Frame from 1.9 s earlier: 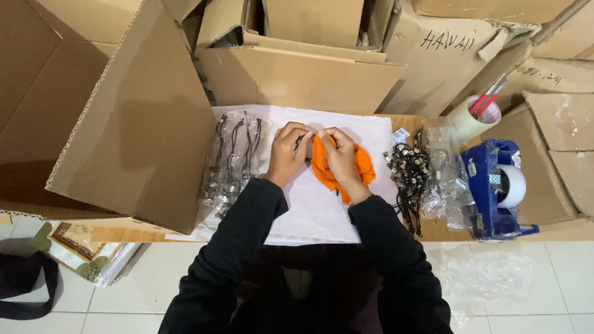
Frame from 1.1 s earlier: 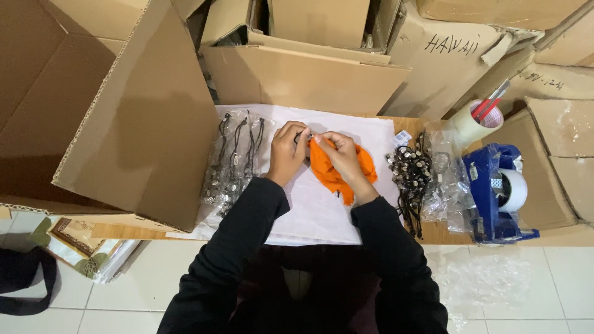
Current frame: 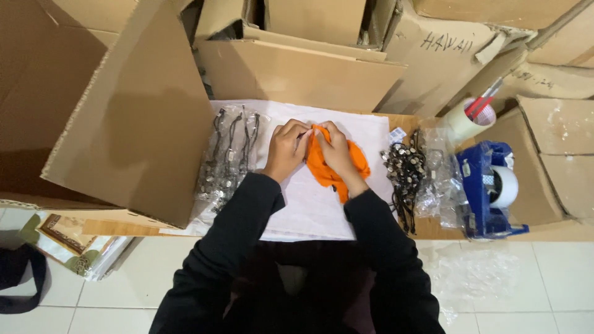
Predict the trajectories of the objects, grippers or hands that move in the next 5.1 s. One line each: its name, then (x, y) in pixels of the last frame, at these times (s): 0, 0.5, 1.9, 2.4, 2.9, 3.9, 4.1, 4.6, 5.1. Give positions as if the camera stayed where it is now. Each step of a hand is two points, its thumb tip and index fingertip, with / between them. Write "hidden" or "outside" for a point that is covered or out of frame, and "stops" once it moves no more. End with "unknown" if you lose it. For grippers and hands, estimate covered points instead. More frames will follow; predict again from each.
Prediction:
black cord bracelet with silver charms: (303, 135) (292, 129) (298, 129) (292, 128) stops
left hand: (311, 132)/(308, 136) (297, 122)/(296, 130) (299, 123)/(298, 133) (288, 119)/(293, 124) stops
right hand: (317, 130)/(316, 129) (305, 142)/(302, 143) (327, 125)/(324, 139) (318, 128)/(322, 119) (314, 135)/(310, 137) (307, 139)/(303, 137) (304, 142)/(302, 145) (317, 132)/(319, 145) (311, 136)/(315, 153)

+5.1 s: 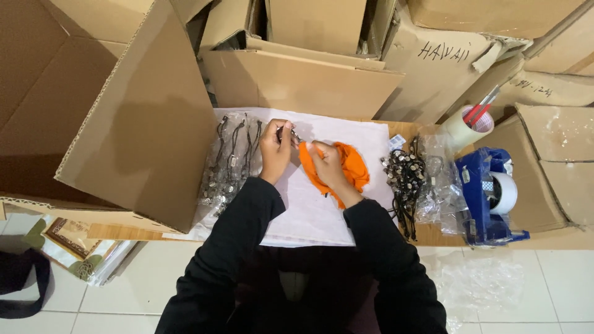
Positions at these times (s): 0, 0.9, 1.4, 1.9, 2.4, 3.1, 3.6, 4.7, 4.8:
black cord bracelet with silver charms: (289, 134) (293, 135) (301, 143) (301, 147) (307, 147) (301, 140) stops
left hand: (286, 124)/(291, 129) (288, 123)/(293, 129) (310, 148)/(309, 140) (311, 148)/(310, 148) (317, 147)/(318, 148) (309, 138)/(309, 138) (310, 138)/(310, 139) (304, 133)/(305, 135) (306, 135)/(306, 135)
right hand: (309, 143)/(313, 160) (313, 141)/(313, 150) (327, 135)/(321, 146) (327, 141)/(313, 142) (333, 133)/(326, 144) (317, 139)/(312, 146) (332, 133)/(322, 137) (316, 141)/(314, 149) (329, 134)/(327, 151)

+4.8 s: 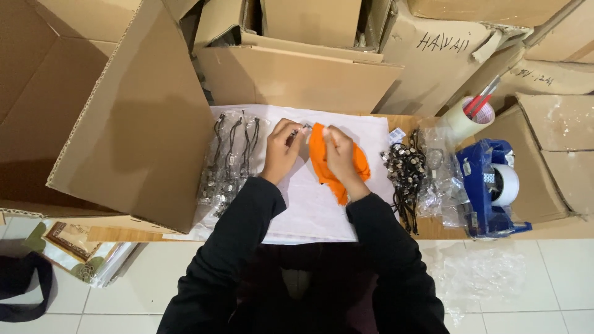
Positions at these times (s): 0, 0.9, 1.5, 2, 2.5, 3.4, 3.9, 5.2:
black cord bracelet with silver charms: (296, 134) (303, 138) (308, 144) (304, 140) (309, 144) (299, 134) (295, 133) (290, 129)
left hand: (304, 131)/(304, 131) (311, 137)/(314, 136) (315, 144)/(318, 145) (311, 138)/(314, 138) (317, 142)/(319, 142) (305, 131)/(306, 131) (301, 128)/(302, 128) (294, 124)/(297, 125)
right hand: (327, 129)/(325, 146) (329, 124)/(317, 123) (321, 131)/(317, 136) (319, 131)/(313, 129) (327, 132)/(332, 134) (313, 136)/(306, 141) (323, 130)/(318, 142) (309, 136)/(306, 142)

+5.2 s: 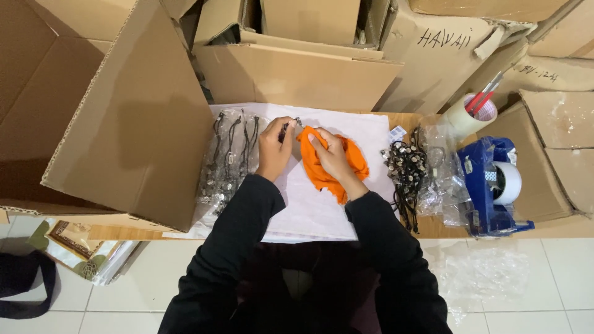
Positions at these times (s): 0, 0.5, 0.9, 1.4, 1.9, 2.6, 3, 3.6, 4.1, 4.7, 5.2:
black cord bracelet with silver charms: (289, 128) (291, 129) (292, 130) (286, 127) (287, 128) (288, 128) (288, 127) (303, 136) (295, 132) stops
left hand: (293, 122)/(295, 124) (297, 125)/(300, 125) (298, 125)/(301, 126) (290, 124)/(293, 122) (292, 122)/(296, 122) (293, 125)/(297, 124) (292, 124)/(296, 123) (318, 138)/(308, 137) (309, 130)/(300, 130) stops
right hand: (309, 135)/(305, 141) (304, 138)/(305, 138) (307, 137)/(302, 140) (304, 141)/(302, 147) (307, 144)/(307, 147) (309, 137)/(315, 145) (314, 132)/(310, 140) (319, 128)/(314, 137) (319, 129)/(316, 133) (315, 133)/(305, 134) (309, 136)/(305, 137)

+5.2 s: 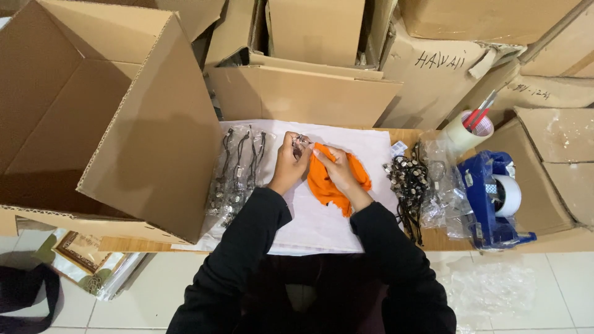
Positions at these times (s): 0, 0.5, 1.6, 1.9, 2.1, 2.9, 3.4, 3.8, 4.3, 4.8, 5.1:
left hand: (311, 145)/(303, 142) (309, 147)/(303, 144) (306, 143)/(300, 145) (306, 143)/(300, 145) (307, 144)/(300, 145) (298, 140)/(293, 142) (299, 139)/(294, 142) (307, 143)/(301, 145) stops
right hand: (313, 150)/(310, 150) (315, 149)/(313, 149) (308, 160)/(316, 166) (313, 152)/(321, 163) (318, 145)/(325, 161) (307, 154)/(307, 158) (315, 147)/(320, 163) (324, 147)/(329, 165) (310, 154)/(309, 159) (313, 149)/(319, 164) (311, 150)/(315, 162)

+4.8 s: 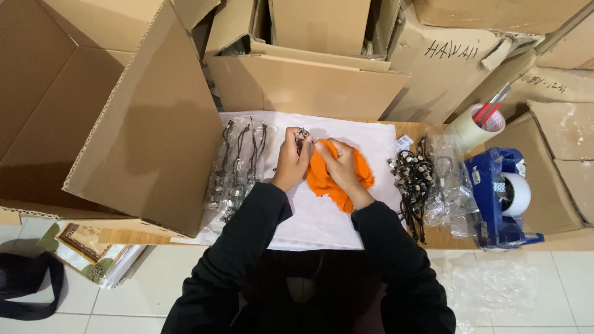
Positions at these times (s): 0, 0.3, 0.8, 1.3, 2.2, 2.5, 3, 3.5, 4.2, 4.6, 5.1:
left hand: (308, 137)/(303, 138) (311, 139)/(305, 138) (314, 142)/(308, 139) (316, 147)/(310, 144) (314, 140)/(307, 142) (314, 138)/(303, 138) (312, 139)/(301, 137) (303, 137)/(294, 135) (302, 132)/(292, 127) (307, 137)/(289, 128) (309, 139)/(293, 130)
right hand: (317, 144)/(322, 159) (315, 144)/(319, 157) (352, 126)/(337, 128) (322, 138)/(323, 141) (328, 134)/(322, 141) (314, 139)/(312, 141) (332, 132)/(328, 136) (310, 149)/(314, 137) (325, 139)/(330, 131) (313, 146)/(313, 142) (325, 135)/(320, 136)

